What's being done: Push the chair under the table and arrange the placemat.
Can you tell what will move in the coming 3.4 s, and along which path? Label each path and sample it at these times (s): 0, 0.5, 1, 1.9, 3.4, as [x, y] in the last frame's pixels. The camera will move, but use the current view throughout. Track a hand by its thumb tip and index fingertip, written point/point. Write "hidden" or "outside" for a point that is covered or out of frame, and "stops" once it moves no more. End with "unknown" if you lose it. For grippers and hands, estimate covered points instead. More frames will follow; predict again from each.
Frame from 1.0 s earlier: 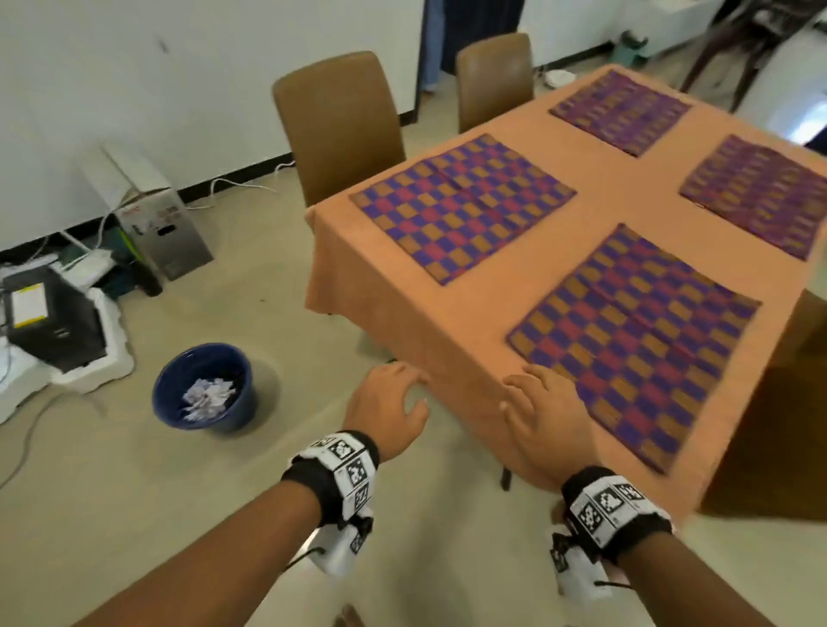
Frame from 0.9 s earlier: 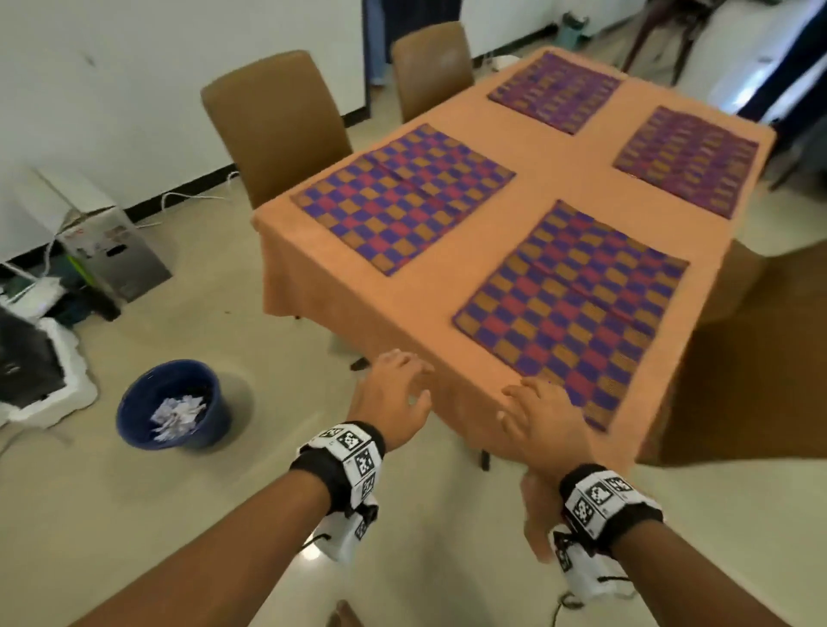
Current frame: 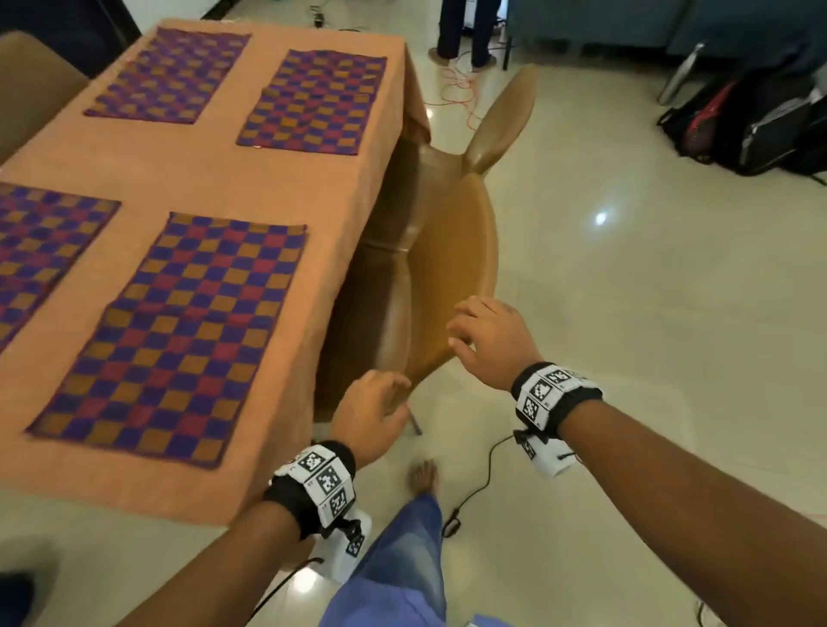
left hand: [409, 408]/[409, 389] [493, 261]/[482, 242] [512, 158]/[504, 147] [517, 35]/[513, 33] [370, 53]/[355, 65]
right hand: [456, 342]/[453, 338] [486, 228]/[480, 225] [516, 133]/[514, 135] [520, 39]/[514, 48] [332, 27]/[311, 45]

